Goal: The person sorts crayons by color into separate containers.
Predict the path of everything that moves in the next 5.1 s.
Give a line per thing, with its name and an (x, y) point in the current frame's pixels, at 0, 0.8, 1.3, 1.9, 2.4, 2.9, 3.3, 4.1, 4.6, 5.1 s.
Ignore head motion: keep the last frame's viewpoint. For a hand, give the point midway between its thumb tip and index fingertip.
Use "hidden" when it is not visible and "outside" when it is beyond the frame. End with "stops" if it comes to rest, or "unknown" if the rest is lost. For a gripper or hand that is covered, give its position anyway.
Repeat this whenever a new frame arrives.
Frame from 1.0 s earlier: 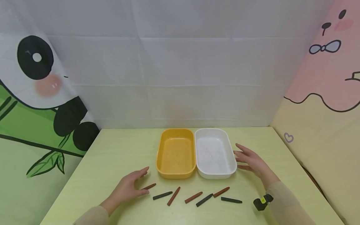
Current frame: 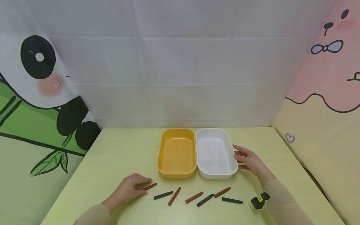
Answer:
reddish-brown crayon: (150, 187) (150, 185) (152, 173) (172, 162) (190, 162) (208, 158) (215, 151) (215, 146) (216, 146) (215, 160)
left hand: (145, 185) (146, 185) (148, 173) (166, 163) (185, 162) (202, 158) (210, 151) (210, 145) (210, 146) (210, 143)

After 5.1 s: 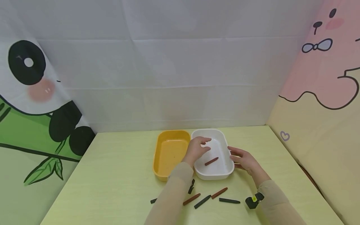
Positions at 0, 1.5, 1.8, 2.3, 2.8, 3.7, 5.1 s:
reddish-brown crayon: (172, 198) (172, 198) (172, 198) (172, 198) (172, 198) (173, 198) (180, 196)
left hand: (205, 144) (191, 158) (185, 162) (174, 172) (171, 188) (170, 196) (176, 196)

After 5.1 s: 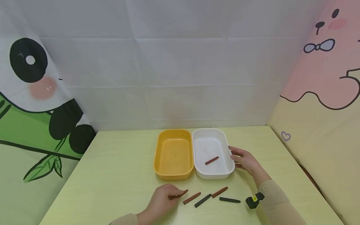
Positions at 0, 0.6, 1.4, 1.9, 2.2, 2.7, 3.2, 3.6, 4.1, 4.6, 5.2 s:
reddish-brown crayon: (181, 195) (192, 188) (211, 162) (212, 154) (212, 150) (212, 146) (212, 147) (211, 146) (210, 146) (213, 154) (213, 154)
left hand: (177, 195) (188, 187) (204, 163) (208, 154) (207, 150) (207, 145) (207, 146) (206, 145) (204, 147) (207, 144) (212, 152)

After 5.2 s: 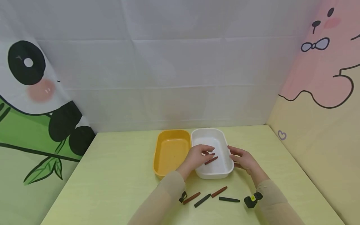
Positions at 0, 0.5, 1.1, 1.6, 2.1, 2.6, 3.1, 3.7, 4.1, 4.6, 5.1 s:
reddish-brown crayon: (192, 198) (192, 198) (192, 198) (192, 198) (192, 198) (192, 198) (199, 195) (200, 195) (202, 193) (208, 191) (214, 179)
left hand: (209, 152) (207, 160) (197, 168) (193, 176) (192, 186) (193, 193) (193, 192) (193, 192) (194, 189) (199, 186) (204, 174)

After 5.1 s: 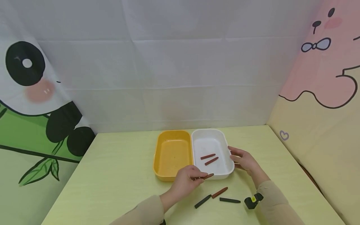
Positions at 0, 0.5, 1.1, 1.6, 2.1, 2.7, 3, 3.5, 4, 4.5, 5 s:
reddish-brown crayon: (205, 178) (211, 164) (218, 154) (218, 147) (214, 146) (210, 143) (210, 142) (210, 142) (205, 150) stops
left hand: (201, 177) (205, 165) (213, 154) (212, 148) (208, 145) (205, 143) (205, 142) (205, 142) (203, 140) (206, 141) (213, 151)

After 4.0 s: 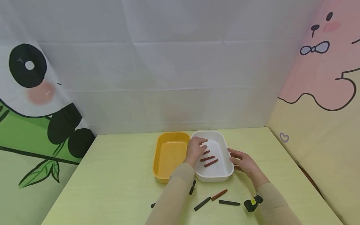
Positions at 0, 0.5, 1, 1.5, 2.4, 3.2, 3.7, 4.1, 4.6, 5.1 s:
left hand: (202, 143) (205, 144) (211, 154) (215, 164) (219, 182) (217, 190) (216, 193) (214, 194) (214, 194) (216, 191)

